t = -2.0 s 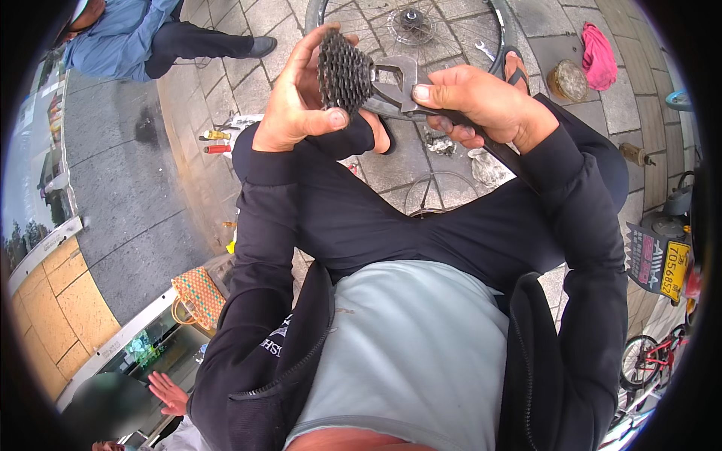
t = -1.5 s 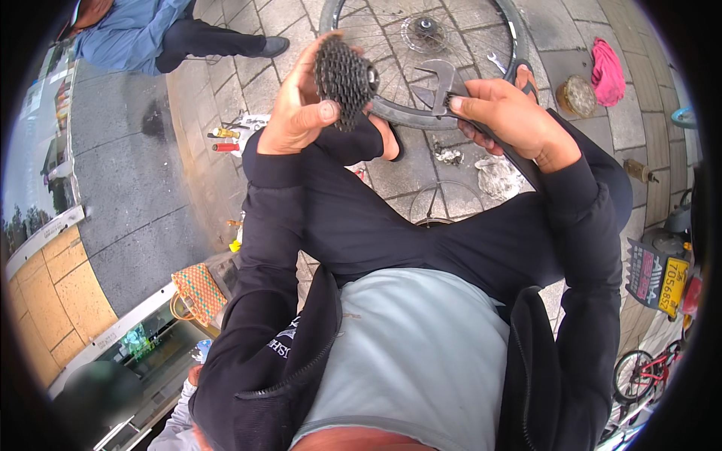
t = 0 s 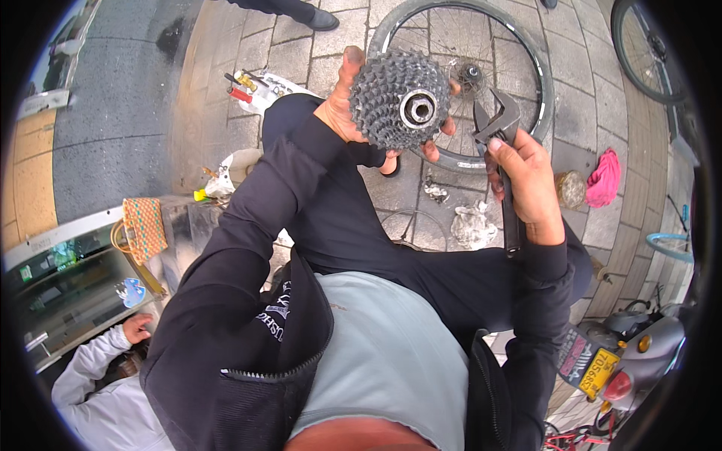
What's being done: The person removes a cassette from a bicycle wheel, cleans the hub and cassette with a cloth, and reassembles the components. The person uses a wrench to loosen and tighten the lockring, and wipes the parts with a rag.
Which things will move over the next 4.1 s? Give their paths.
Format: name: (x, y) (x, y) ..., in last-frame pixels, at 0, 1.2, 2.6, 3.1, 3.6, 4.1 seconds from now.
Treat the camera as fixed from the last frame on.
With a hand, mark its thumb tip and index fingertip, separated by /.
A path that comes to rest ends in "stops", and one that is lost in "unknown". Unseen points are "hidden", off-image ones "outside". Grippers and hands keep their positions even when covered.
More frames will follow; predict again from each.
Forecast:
bicycle cassette (sprocket cluster): (400, 99) (414, 91) (488, 87) (489, 76) (485, 76) (483, 79)
large adjustable wrench: (507, 169) (453, 192) (455, 174) hidden hidden hidden
left hand: (335, 42)/(457, 91) (352, 35)/(465, 75) (491, 80)/(456, 54) (538, 40)/outside (524, 17)/outside (527, 20)/outside
right hand: (492, 140)/(490, 147) (451, 192)/(452, 187) (504, 104)/(507, 95) (490, 80)/(502, 66) (485, 80)/(498, 68) (483, 82)/(495, 70)

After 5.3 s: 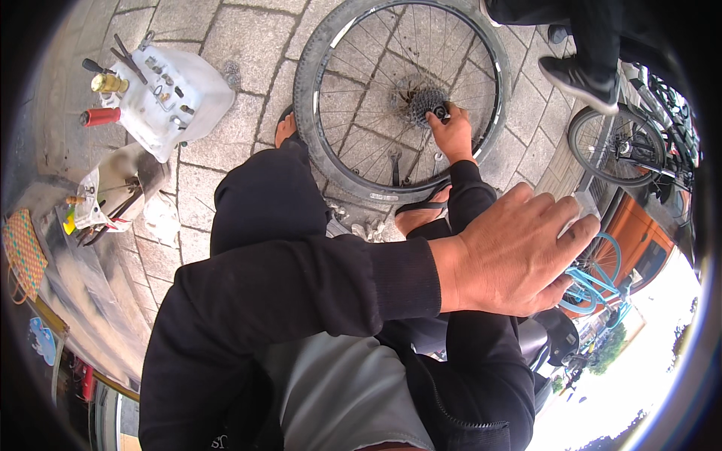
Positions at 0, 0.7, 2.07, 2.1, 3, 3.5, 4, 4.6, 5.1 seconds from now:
large adjustable wrench: hidden hidden hidden hidden hidden hidden (337, 219) (347, 226) (447, 195)
left hand: (558, 279)/(594, 219) (557, 281)/(591, 219) (558, 281)/(590, 220) (559, 280)/(590, 219) (558, 283)/(590, 220) (583, 200)/(592, 129) (548, 58)/(513, 33) (613, 144)/(588, 108) outside
right hand: (429, 115)/(447, 103) (429, 113)/(448, 103) (443, 102)/(441, 130) (446, 101)/(440, 132) (426, 114)/(447, 116) (432, 129)/(448, 128) (351, 235)/(353, 227) (346, 235)/(351, 231) (441, 149)/(438, 159)

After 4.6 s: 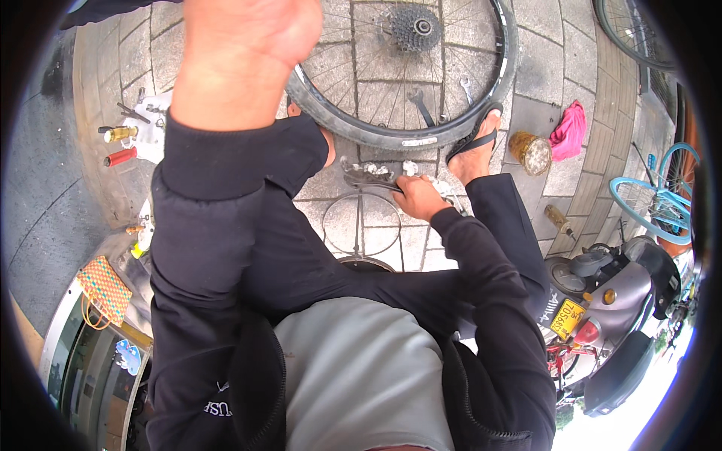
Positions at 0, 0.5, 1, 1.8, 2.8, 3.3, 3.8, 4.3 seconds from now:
large adjustable wrench: (395, 186) (427, 101) (414, 33) outside (422, 51) outside outside (410, 10)
right hand: (395, 196)/(400, 191) (442, 64)/(447, 77) (441, 40)/(455, 52) (462, 24)/(447, 7) (442, 50)/(461, 40) (457, 26)/(451, 22) (439, 17)/(441, 16) (427, 36)/(432, 32)

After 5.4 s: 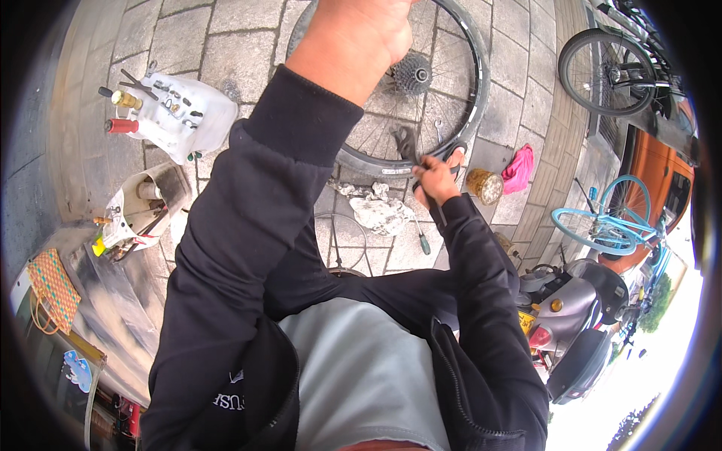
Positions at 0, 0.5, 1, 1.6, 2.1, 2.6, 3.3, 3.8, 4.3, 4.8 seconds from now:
bicycle cassette (sprocket cluster): (412, 74) (412, 74) (414, 73) (418, 74) (414, 71) (428, 70) (442, 90) (447, 103) (533, 164) (574, 244)
large adjustable wrench: (423, 180) (371, 211) stops
bicycle wheel with knobby tire: (393, 81) (393, 81) (393, 81) (393, 81) (393, 81) (393, 81) (393, 81) (393, 81) (415, 72) (579, 199)
left hand: outside outside outside outside outside outside outside outside (322, 37)/(309, 39) (565, 108)/(533, 49)
right hand: (415, 168)/(418, 161) (420, 92)/(427, 97) (416, 67)/(419, 83) (422, 87)/(431, 73) (398, 75)/(433, 70) (405, 73)/(431, 72) (450, 85)/(443, 90) (457, 101)/(439, 103) (544, 170)/(501, 134) (562, 222)/(548, 186)

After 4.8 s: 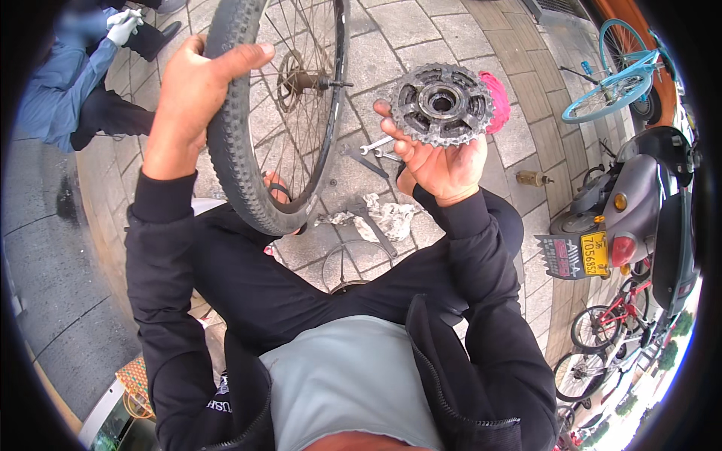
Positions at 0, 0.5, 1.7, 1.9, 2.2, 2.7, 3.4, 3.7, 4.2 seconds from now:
bicycle cassette (sprocket cluster): (441, 104) (433, 119) (358, 85) (361, 88) (352, 87) (344, 86) (352, 83) (355, 82) (358, 72)
bicycle wheel with knobby tire: (288, 83) (292, 98) (272, 109) (278, 106) (279, 99) (274, 91) (281, 114) (296, 116) (296, 114)
left hand: (264, 48)/(241, 44) (274, 65)/(241, 60) (246, 45)/(249, 36) (240, 35)/(257, 45) (250, 63)/(259, 23) (247, 39)/(256, 44) (238, 26)/(255, 33) (272, 31)/(282, 46) (251, 27)/(274, 42)
right hand: (479, 101)/(409, 85) (469, 115)/(413, 106) (368, 73)/(358, 86) (363, 71)/(353, 84) (357, 71)/(349, 83) (346, 71)/(338, 87) (360, 77)/(356, 75) (371, 74)/(362, 70) (363, 62)/(355, 71)

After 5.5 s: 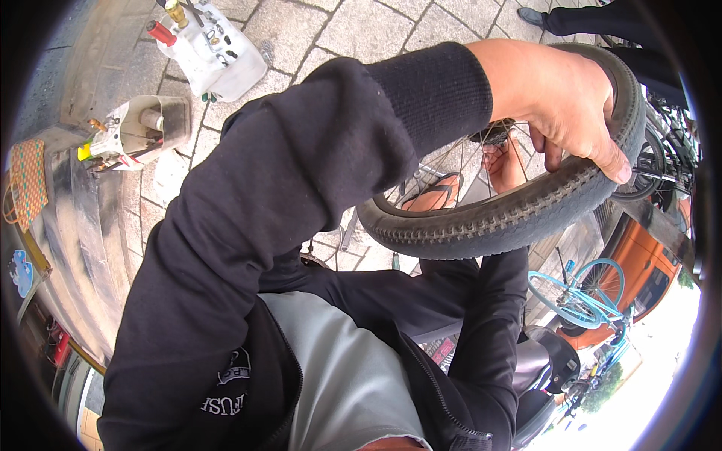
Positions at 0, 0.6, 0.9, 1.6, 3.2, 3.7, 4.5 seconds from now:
bicycle cassette (sprocket cluster): (492, 132) (493, 134) (494, 135) (490, 130) hidden (560, 151) (551, 175)
large adjustable wrench: (349, 231) (349, 231) (349, 231) (349, 231) (349, 231) (353, 200) (362, 199)
bicycle wheel with knobby tire: (487, 149) (488, 150) (489, 150) (489, 146) hidden (551, 125) (553, 145)
right hand: (513, 133)/(503, 132) (509, 134)/(497, 134) (514, 135)/(501, 134) (510, 133)/(496, 134) (368, 211)/(369, 212) (341, 208)/(352, 205) (349, 201)/(362, 197)

